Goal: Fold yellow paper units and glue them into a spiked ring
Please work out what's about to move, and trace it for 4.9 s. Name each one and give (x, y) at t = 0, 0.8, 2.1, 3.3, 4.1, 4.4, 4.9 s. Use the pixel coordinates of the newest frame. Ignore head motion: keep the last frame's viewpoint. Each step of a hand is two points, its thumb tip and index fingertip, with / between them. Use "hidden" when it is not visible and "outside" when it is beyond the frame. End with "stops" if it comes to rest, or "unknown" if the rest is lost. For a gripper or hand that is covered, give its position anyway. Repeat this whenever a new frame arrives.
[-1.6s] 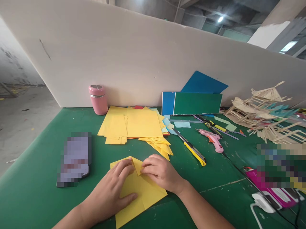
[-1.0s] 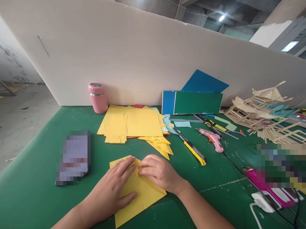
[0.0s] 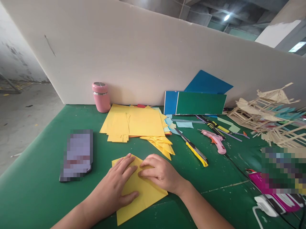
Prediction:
left hand: (133, 188)/(137, 170) (136, 189)/(138, 169) (136, 186)/(137, 173) (124, 164)/(119, 152) (132, 176)/(138, 174) (131, 175)/(137, 176) (135, 180)/(142, 179)
right hand: (142, 174)/(138, 177) (142, 173)/(139, 177) (154, 164)/(140, 162) (148, 163)/(138, 161) (143, 167)/(140, 173) (143, 168)/(140, 172) (142, 172)/(139, 177)

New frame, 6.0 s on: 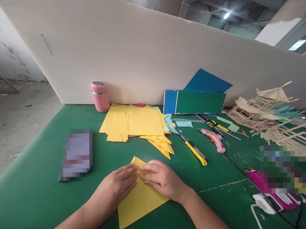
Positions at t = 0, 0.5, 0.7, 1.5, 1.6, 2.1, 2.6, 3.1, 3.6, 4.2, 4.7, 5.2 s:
left hand: (133, 179)/(140, 178) (134, 177)/(135, 181) (134, 177)/(137, 178) (130, 172)/(137, 174) (131, 173)/(136, 175) (129, 174)/(133, 176) (126, 178)/(121, 187) (118, 180)/(128, 174) (133, 168)/(137, 166) (132, 171)/(137, 169) (131, 170)/(138, 167) (130, 169)/(139, 163)
right hand: (144, 180)/(137, 180) (144, 179)/(137, 181) (144, 179)/(137, 181) (142, 183)/(135, 179) (142, 183)/(136, 179) (143, 181)/(136, 178) (143, 180)/(136, 178) (143, 181)/(135, 178) (142, 173)/(138, 160) (155, 159)/(145, 159) (151, 162)/(145, 165) (152, 163)/(144, 165)

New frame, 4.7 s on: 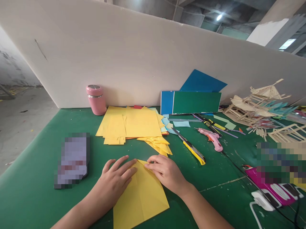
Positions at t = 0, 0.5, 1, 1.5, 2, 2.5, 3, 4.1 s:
left hand: (129, 173)/(136, 170) (128, 173)/(137, 166) (129, 174)/(138, 164) (128, 176)/(144, 163) (129, 178)/(142, 166) (129, 178)/(143, 164) (128, 178)/(141, 166) (127, 177)/(140, 168)
right hand: (150, 165)/(143, 168) (150, 165)/(143, 168) (151, 165)/(144, 168) (150, 165)/(143, 169) (151, 166)/(143, 170) (151, 165)/(139, 163) (163, 161)/(155, 168) (142, 176)/(142, 181)

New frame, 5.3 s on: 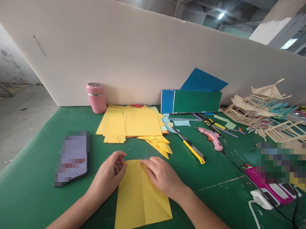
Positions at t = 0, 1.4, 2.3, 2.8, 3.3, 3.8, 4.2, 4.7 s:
left hand: (124, 163)/(126, 158) (126, 174)/(135, 176) (125, 177)/(133, 175) (128, 174)/(128, 177) (119, 177)/(137, 169) (117, 178)/(130, 172) (116, 169)/(116, 179) (125, 172)/(123, 179)

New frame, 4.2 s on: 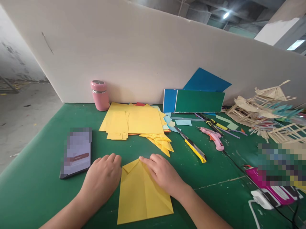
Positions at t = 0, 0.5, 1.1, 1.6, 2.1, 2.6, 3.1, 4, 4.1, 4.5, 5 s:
yellow paper sheet with creased corner folds: (144, 190) (144, 190) (144, 190) (144, 190) (145, 190) (145, 187) (148, 178) (146, 180) (145, 178) (140, 173) (135, 169)
left hand: (119, 164)/(118, 173) (128, 167)/(125, 174) (136, 174)/(139, 177) (134, 174)/(138, 172) (134, 174)/(141, 166) (132, 176)/(139, 167) (141, 186)/(131, 173) (131, 195)/(129, 201) (133, 198)/(139, 196) (139, 190)/(143, 186) (137, 180)/(136, 181)
right hand: (149, 165)/(138, 157) (148, 164)/(140, 160) (149, 164)/(142, 160) (150, 164)/(144, 161) (149, 163)/(144, 164) (144, 169)/(141, 159) (135, 183)/(135, 161) (147, 169)/(138, 162) (153, 160)/(145, 154) (158, 154)/(154, 146) (152, 172)/(147, 154)

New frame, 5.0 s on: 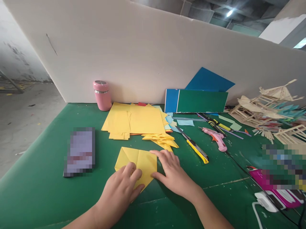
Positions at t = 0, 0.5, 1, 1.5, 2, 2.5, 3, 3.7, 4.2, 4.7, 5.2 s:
yellow paper sheet with creased corner folds: (137, 169) (138, 176) (138, 175) (137, 181) stops
left hand: (139, 179)/(138, 180) (142, 186)/(146, 188) (144, 187)/(149, 183) (120, 153)/(114, 145) (133, 170)/(138, 169) (144, 187)/(146, 178) (136, 172)/(137, 171) (136, 176)/(142, 161) (135, 175)/(141, 163) (137, 175)/(140, 164) (137, 175)/(140, 166)
right hand: (154, 172)/(149, 153) (154, 161)/(150, 150) (156, 159)/(153, 148) (152, 162)/(146, 165) (152, 161)/(145, 160) (153, 161)/(146, 157) (146, 168)/(142, 173) (145, 171)/(141, 177) (144, 179)/(140, 179) stops

